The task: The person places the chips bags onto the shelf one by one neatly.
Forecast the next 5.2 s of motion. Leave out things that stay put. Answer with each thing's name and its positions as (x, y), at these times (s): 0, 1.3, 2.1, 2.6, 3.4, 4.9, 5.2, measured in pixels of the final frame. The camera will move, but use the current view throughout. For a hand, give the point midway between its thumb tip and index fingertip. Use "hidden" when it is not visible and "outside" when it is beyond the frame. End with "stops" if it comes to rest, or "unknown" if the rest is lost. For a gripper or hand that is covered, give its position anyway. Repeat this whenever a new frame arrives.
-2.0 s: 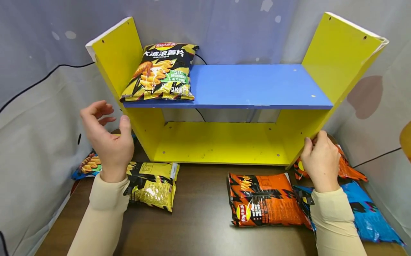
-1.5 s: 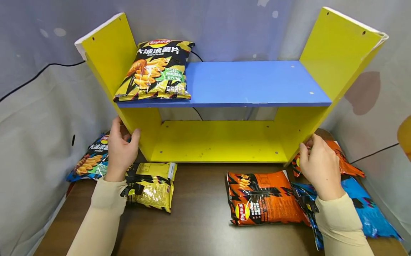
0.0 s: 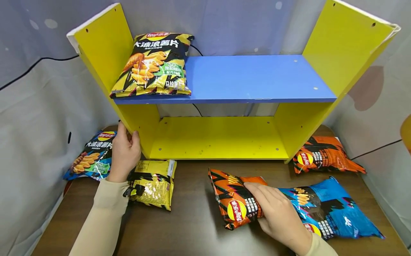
orange and black chips bag: (249, 200) (233, 205) (230, 205) (231, 201) (265, 141) (227, 63) (228, 64)
right hand: (251, 195) (247, 187) (235, 190) (238, 186) (281, 125) (238, 43) (254, 69)

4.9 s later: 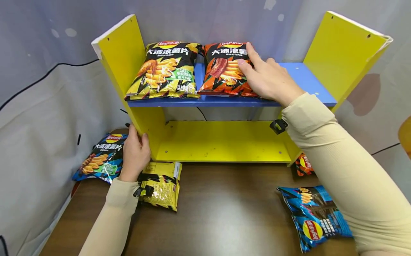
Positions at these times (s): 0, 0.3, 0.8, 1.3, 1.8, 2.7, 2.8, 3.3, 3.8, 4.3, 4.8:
blue and black chips bag: (322, 215) (322, 215) (322, 215) (325, 210) (322, 207) (266, 194) (265, 192) (260, 204) (262, 204) (261, 204) (258, 202)
right hand: (244, 51) (260, 75) (294, 173) (313, 221) (300, 214) (270, 191) (268, 187) (263, 191) (280, 190) (257, 190) (254, 188)

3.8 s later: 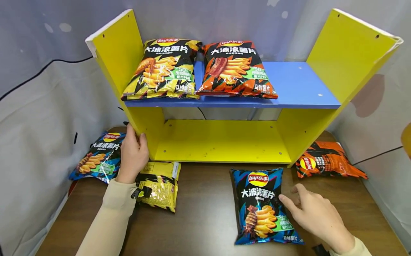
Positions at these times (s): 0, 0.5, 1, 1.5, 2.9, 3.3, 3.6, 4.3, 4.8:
blue and black chips bag: (261, 206) (260, 206) (257, 204) (257, 203) hidden (301, 64) (296, 70) stops
right hand: (280, 193) (256, 192) (254, 190) (257, 187) unknown

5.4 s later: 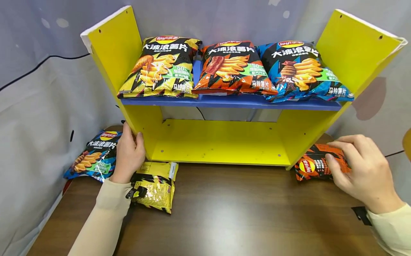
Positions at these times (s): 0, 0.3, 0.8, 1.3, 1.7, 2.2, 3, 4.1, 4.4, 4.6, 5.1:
orange and black chips bag: (322, 162) (322, 162) (324, 162) (325, 166) (329, 184) (310, 202) (255, 207) (252, 205) (251, 204) (251, 203) (255, 195)
right hand: (327, 147) (319, 160) (314, 165) (324, 165) (340, 187) (314, 199) (263, 192) (260, 194) (258, 190) (257, 189) (262, 182)

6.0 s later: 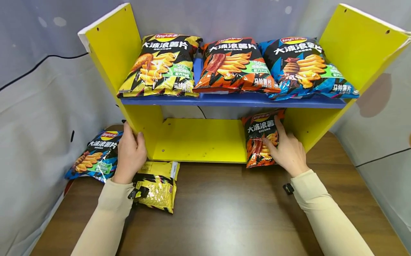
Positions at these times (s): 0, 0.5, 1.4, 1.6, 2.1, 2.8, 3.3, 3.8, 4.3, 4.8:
yellow and black chips bag: (146, 185) (146, 185) (146, 185) (146, 185) (146, 185) (142, 185) (143, 188) (178, 182) (191, 196) (194, 202)
left hand: (140, 126) (140, 126) (140, 126) (140, 127) (143, 135) (163, 196) (164, 184) (176, 174) (176, 179) (166, 184)
right hand: (268, 127) (268, 129) (273, 131) (281, 133) (319, 132) (314, 135) stops

